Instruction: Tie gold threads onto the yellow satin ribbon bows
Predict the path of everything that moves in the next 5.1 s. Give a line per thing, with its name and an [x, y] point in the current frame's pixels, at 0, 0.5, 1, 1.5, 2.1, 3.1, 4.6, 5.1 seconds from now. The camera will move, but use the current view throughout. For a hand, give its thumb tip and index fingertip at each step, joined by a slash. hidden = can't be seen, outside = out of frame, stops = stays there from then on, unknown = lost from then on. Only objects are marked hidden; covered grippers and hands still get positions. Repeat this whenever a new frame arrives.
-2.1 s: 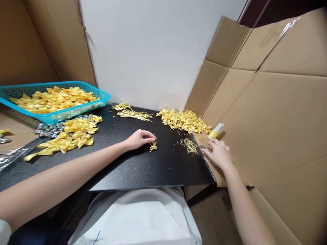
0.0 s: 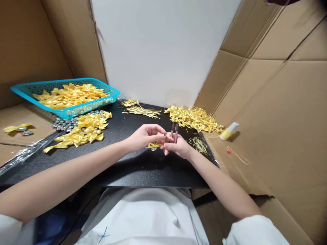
yellow ribbon bow with bell and gold loop: [153, 146] [157, 155] [154, 144] [155, 145] [156, 145] [161, 156] [160, 149] [160, 137]
pink thread snips: [175, 134] [177, 136] [169, 143] [168, 142] [169, 142] [171, 141] [234, 161] [234, 161]
left hand: [167, 137]/[166, 136] [166, 140]/[164, 140] [162, 134]/[159, 133] [163, 135]/[160, 134] [163, 135]/[159, 134] [163, 136]/[160, 135] [165, 158]/[161, 151] [160, 140]/[159, 139]
right hand: [162, 146]/[172, 141] [164, 150]/[174, 144] [166, 146]/[173, 150] [164, 145]/[172, 148] [164, 144]/[172, 147] [167, 142]/[175, 147] [163, 154]/[165, 152] [171, 130]/[168, 132]

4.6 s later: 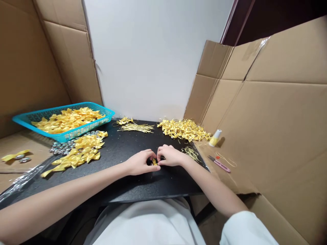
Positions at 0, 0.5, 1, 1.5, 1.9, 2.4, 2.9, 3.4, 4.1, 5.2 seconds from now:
yellow ribbon bow with bell and gold loop: [154, 162] [154, 150] [152, 149] [154, 149] [153, 152] [153, 149] [152, 149] [152, 148] [153, 150] [152, 151]
left hand: [160, 170]/[155, 164] [154, 152]/[153, 152] [152, 151]/[151, 151] [153, 152]/[151, 152] [155, 154]/[153, 152] [154, 150]/[149, 150] [154, 151]/[148, 152] [153, 150]/[148, 151] [152, 152]/[151, 154] [154, 153]/[150, 153]
right hand: [158, 166]/[160, 164] [163, 142]/[161, 145] [156, 152]/[157, 154] [156, 150]/[158, 156] [155, 152]/[157, 157] [157, 154]/[159, 155] [154, 150]/[154, 153] [156, 150]/[156, 154] [156, 152]/[155, 155] [156, 155]/[157, 158]

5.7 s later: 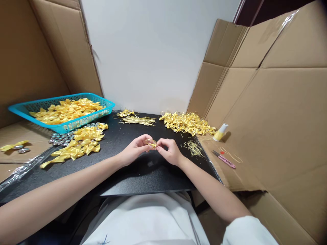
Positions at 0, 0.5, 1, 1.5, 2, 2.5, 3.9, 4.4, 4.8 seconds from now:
yellow ribbon bow with bell and gold loop: [154, 144] [154, 147] [157, 148] [158, 150] [162, 153] [174, 159] [193, 145] [186, 146] [175, 151]
pink thread snips: [224, 159] [224, 159] [224, 159] [220, 157] [215, 152] [191, 165] [203, 149] [220, 156] [222, 160]
left hand: [155, 147]/[152, 144] [155, 149]/[151, 151] [155, 149]/[155, 150] [160, 155]/[157, 151] [163, 158]/[165, 151] [176, 166]/[178, 156] [197, 148]/[195, 141] [188, 145]/[188, 144] [170, 152]/[167, 154]
right hand: [157, 148]/[157, 152] [158, 149]/[158, 153] [176, 148]/[175, 146] [219, 157]/[220, 158] [217, 153]/[213, 155] [182, 171]/[185, 169] [199, 149]/[200, 152] [216, 156]/[216, 156] [180, 160]/[184, 152]

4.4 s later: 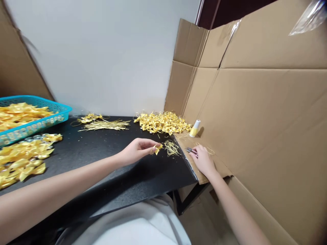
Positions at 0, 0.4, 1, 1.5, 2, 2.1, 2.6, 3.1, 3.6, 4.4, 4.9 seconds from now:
yellow ribbon bow with bell and gold loop: [158, 148] [143, 156] [133, 146] [129, 146] [127, 150] [128, 150] [129, 152] [126, 154] [127, 157] [150, 145] hidden
left hand: [158, 147]/[161, 146] [137, 159]/[134, 161] [126, 151]/[126, 152] [121, 150]/[118, 157] [127, 152]/[126, 156] [127, 151]/[125, 156] [129, 152]/[127, 156] [128, 152]/[127, 155] [124, 157]/[125, 161] [126, 148]/[129, 146] [126, 148]/[128, 147]
right hand: [190, 152]/[191, 152] [150, 164]/[155, 155] [132, 157]/[134, 144] [136, 152]/[133, 155] [131, 154]/[135, 157] [133, 151]/[134, 157] [131, 148]/[134, 153] [131, 148]/[136, 148] [130, 150]/[136, 150] [146, 136]/[150, 138] [185, 107]/[186, 109]

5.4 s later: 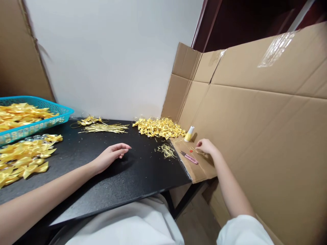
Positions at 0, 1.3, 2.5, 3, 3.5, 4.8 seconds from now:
long gold thread: [201, 152] [198, 151] [162, 143] [132, 160] [126, 158] [108, 168]
left hand: [129, 150]/[130, 149] [129, 150]/[130, 150] [154, 142]/[153, 148] [138, 142]/[130, 149] [126, 139]/[115, 145] [108, 165]/[108, 158]
right hand: [197, 148]/[197, 148] [202, 155]/[202, 156] [166, 148]/[170, 149] [133, 148]/[133, 150] [128, 139]/[130, 144] [193, 151]/[194, 151]

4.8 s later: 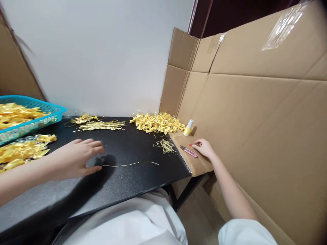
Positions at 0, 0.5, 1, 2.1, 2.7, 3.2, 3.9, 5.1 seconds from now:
small red needle threader: [191, 144] [195, 142] [200, 139] [54, 36] [51, 58] [61, 64] [67, 69] [94, 130]
thin sewing needle: hidden hidden hidden [77, 64] hidden hidden hidden [131, 138]
left hand: [104, 163]/[104, 156] [188, 146]/[187, 143] [188, 141]/[187, 142] [85, 70]/[91, 74] [89, 83]/[99, 89] [89, 82]/[98, 88] [93, 86]/[100, 90] [60, 184]/[68, 175]
right hand: [192, 145]/[194, 144] [193, 143]/[190, 145] [193, 141]/[193, 141] [98, 60]/[102, 67] [97, 72]/[105, 83] [97, 72]/[106, 83] [93, 73]/[103, 84] [132, 133]/[134, 134]

